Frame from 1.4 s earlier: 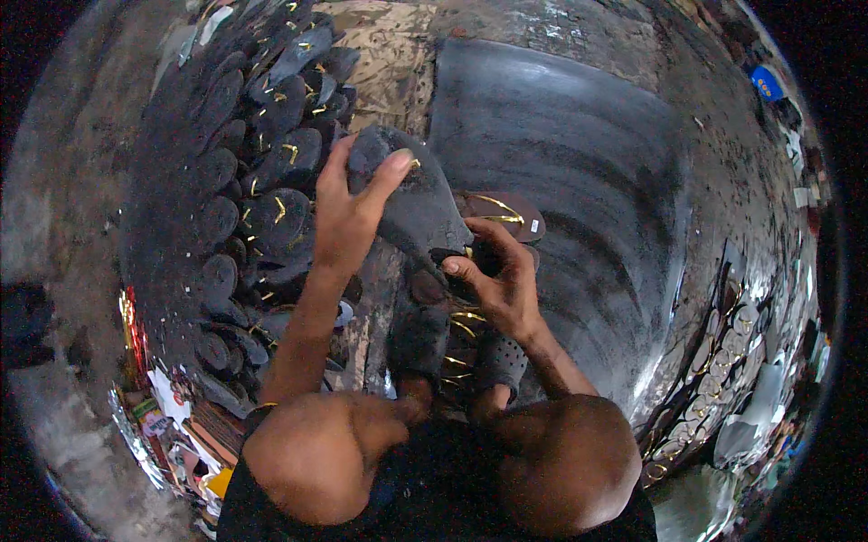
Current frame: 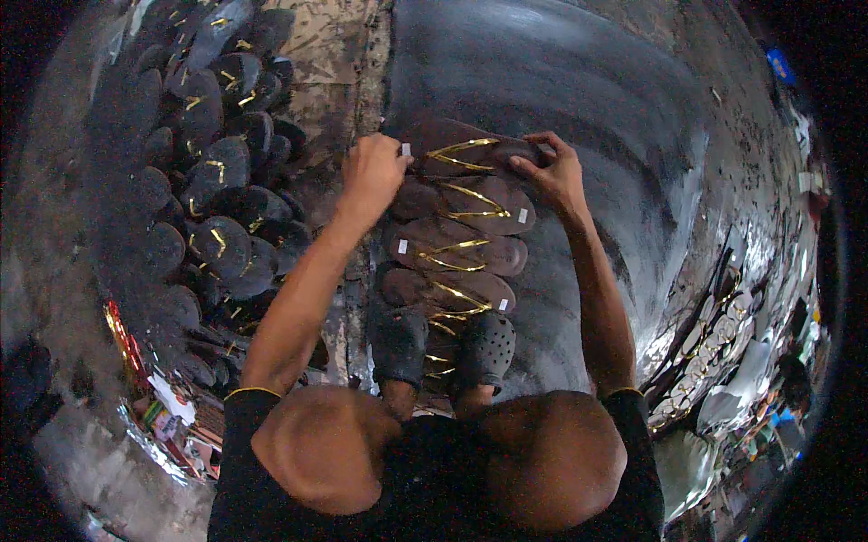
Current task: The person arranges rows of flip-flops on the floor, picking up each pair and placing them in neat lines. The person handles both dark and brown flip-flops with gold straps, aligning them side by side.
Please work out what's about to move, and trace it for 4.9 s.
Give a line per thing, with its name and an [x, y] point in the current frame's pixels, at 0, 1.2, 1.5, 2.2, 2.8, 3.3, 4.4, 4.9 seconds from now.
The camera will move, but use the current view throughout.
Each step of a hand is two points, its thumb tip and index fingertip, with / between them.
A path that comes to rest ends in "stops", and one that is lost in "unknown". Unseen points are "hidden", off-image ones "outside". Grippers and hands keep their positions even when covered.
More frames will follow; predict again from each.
brown flip-flop with gold straps: hidden [458, 291] [476, 214] [472, 102] stops
brown flip-flop with gold straps: hidden hidden hidden hidden hidden hidden [462, 253] [477, 284]
left hand: [403, 156]/[393, 149] [406, 303]/[398, 262] [423, 238]/[423, 202] [413, 97]/[398, 83] [442, 114]/[434, 69] [252, 293]/[214, 268] [254, 304]/[247, 278] [281, 291]/[226, 244]
right hand: [517, 158]/[527, 137] [504, 282]/[501, 247] [561, 201]/[553, 173] [526, 118]/[534, 98] [530, 116]/[548, 84] [599, 234]/[611, 217] [533, 250]/[528, 216] [340, 299]/[341, 281]

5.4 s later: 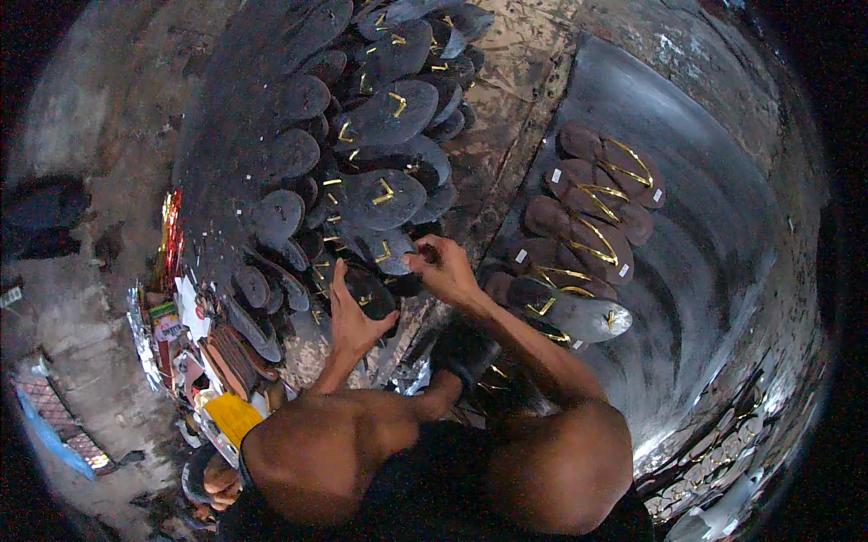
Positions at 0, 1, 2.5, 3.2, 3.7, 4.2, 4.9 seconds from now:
brown flip-flop with gold straps: [570, 313] [570, 313] [570, 313] [570, 313] [570, 313] [570, 313] [623, 192]
brown flip-flop with gold straps: [380, 251] [508, 262] [562, 196] [638, 149] [627, 127] [625, 119] [625, 119]
left hand: [396, 310]/[340, 261] [471, 249]/[465, 209] [554, 121]/[529, 84] [587, 118]/[582, 96] [583, 107]/[568, 95] [598, 153]/[602, 121] [590, 264]/[594, 240]
right hand: [407, 260]/[418, 251] [534, 235]/[524, 229] [558, 276]/[577, 235] [689, 203]/[683, 189] [660, 151]/[670, 146] [674, 189]/[690, 180] [616, 259]/[619, 231]

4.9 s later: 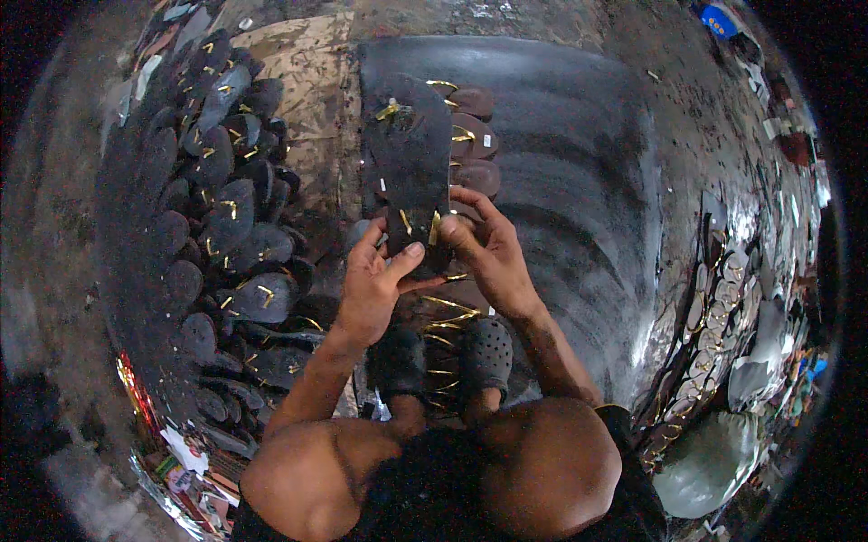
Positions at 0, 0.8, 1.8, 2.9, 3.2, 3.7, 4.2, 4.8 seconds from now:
brown flip-flop with gold straps: [411, 169] [438, 187] [427, 64] [424, 56] stops
large dark rubber mat: [536, 203] [536, 203] [536, 203] [536, 203] [536, 203] [536, 203] [536, 203] [532, 262]
left hand: [421, 246]/[421, 223] [409, 275]/[414, 254] [385, 80]/[367, 77] [355, 203]/[342, 180] [311, 347]/[291, 319] [259, 366]/[249, 349] [376, 440]/[362, 431] [388, 459]/[374, 443]
right hand: [444, 227]/[440, 201] [456, 155]/[469, 112] [473, 77]/[482, 62] [527, 163]/[539, 141] [549, 407]/[549, 395] [600, 462]/[593, 461] [577, 429]/[576, 428] [587, 424]/[581, 422]

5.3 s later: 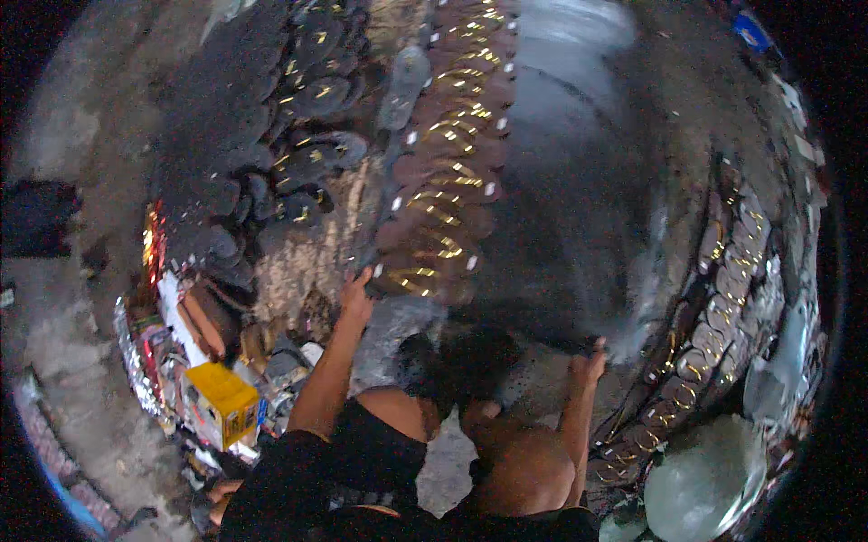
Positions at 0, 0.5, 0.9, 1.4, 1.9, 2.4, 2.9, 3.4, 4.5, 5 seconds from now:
brown flip-flop with gold straps: [298, 207] [298, 207] [298, 207] [395, 253] [375, 182] [539, 176] [536, 242] stops
brown flip-flop with gold straps: hidden hidden hidden hidden hidden hidden hidden hidden [326, 153] [460, 249]
large dark rubber mat: [542, 149] [549, 129] stops
left hand: [367, 269]/[366, 266] [341, 249]/[311, 230] [267, 251]/[255, 244] [359, 276]/[352, 251] [329, 175]/[319, 159] [484, 166]/[476, 151] [489, 234]/[479, 224] [485, 237]/[472, 231] [300, 191]/[291, 165] [449, 245]/[475, 227]
right hand: [593, 339]/[588, 339] [597, 314]/[597, 310] [553, 220]/[558, 201] [407, 263]/[409, 232] [466, 202]/[472, 167] [580, 206]/[581, 197] [569, 254]/[579, 240] [569, 262]/[589, 238] [599, 236]/[611, 219] [488, 241]/[472, 203]

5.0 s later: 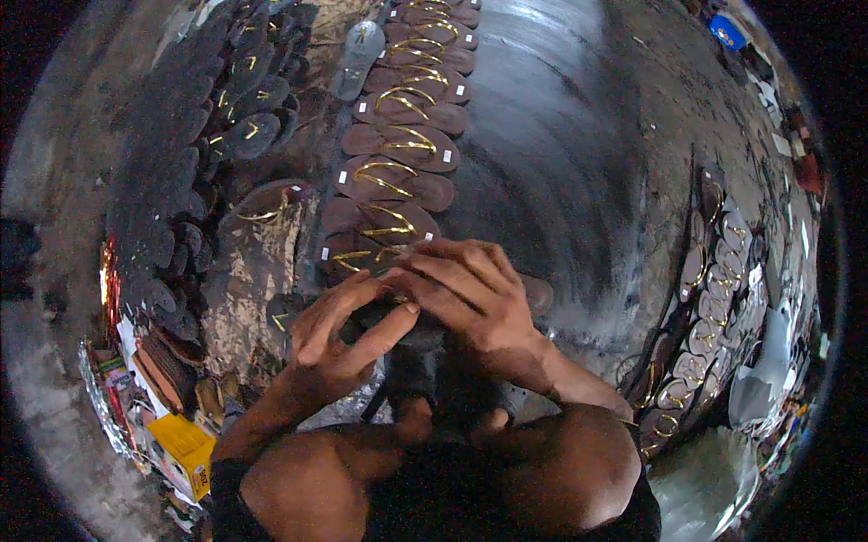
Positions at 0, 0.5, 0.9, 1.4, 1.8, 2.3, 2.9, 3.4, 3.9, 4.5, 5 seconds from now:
brown flip-flop with gold straps: [400, 318] [483, 288] [521, 235] [498, 241] stops
brown flip-flop with gold straps: [285, 322] [285, 322] [285, 322] [285, 322] [285, 322] [285, 322] [300, 337] [369, 190] [508, 140] [513, 191] [510, 203]
left hand: [379, 329]/[409, 312] [481, 249]/[492, 213] [465, 250]/[460, 223] [445, 232]/[433, 227] [450, 232]/[436, 230] [475, 256]/[479, 227] [330, 333]/[343, 310] [382, 161]/[357, 128] [411, 125]/[406, 101] [453, 191]/[442, 180] [466, 205]/[456, 194]
right hand: [430, 320]/[405, 277] [520, 283]/[532, 236] [592, 230]/[583, 213] [544, 257]/[553, 240] [547, 258]/[554, 241] [555, 269]/[563, 248] [622, 270]/[640, 250] [436, 292]/[407, 249] [542, 187]/[544, 175] [555, 215]/[560, 196] [557, 220]/[566, 203]

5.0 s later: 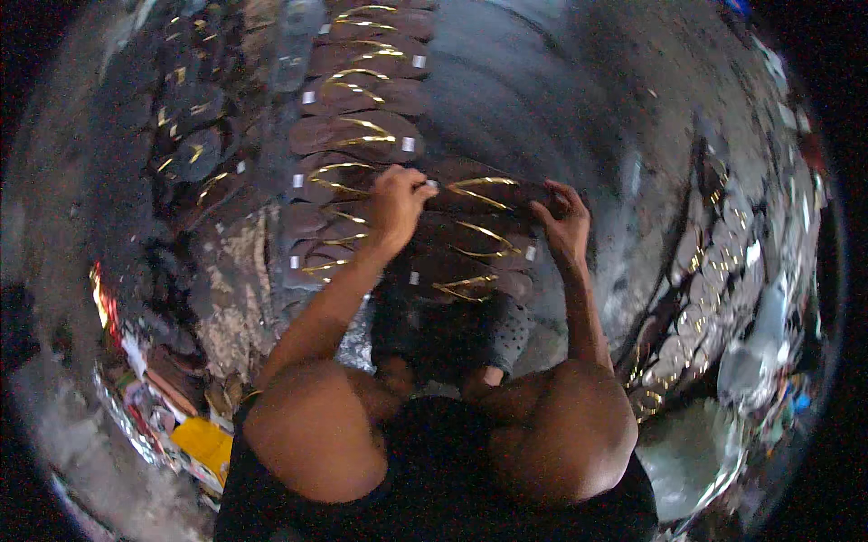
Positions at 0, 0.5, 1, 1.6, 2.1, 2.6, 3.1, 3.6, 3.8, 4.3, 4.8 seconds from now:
brown flip-flop with gold straps: [217, 191] [217, 191] [337, 207] [440, 246] [453, 232] [501, 119] [490, 145] [499, 151] [505, 154] [458, 145] [458, 145]
left hand: [438, 190]/[427, 178] [354, 163]/[347, 143] [333, 253]/[316, 232] [384, 254]/[387, 232] [394, 232]/[400, 203] [452, 108]/[440, 94] [443, 140]/[422, 128] [461, 160]/[481, 125] [489, 160]/[491, 125] [218, 138]/[194, 121] [153, 97]/[154, 74]
right hand: [540, 204]/[551, 183] [588, 208]/[618, 193] [475, 212]/[481, 187] [505, 210]/[497, 204] [532, 211]/[511, 202] [579, 135]/[575, 114] [541, 163]/[550, 143] [551, 170]/[565, 141] [539, 172]/[560, 136] [604, 247]/[622, 234] [564, 249]/[582, 228]

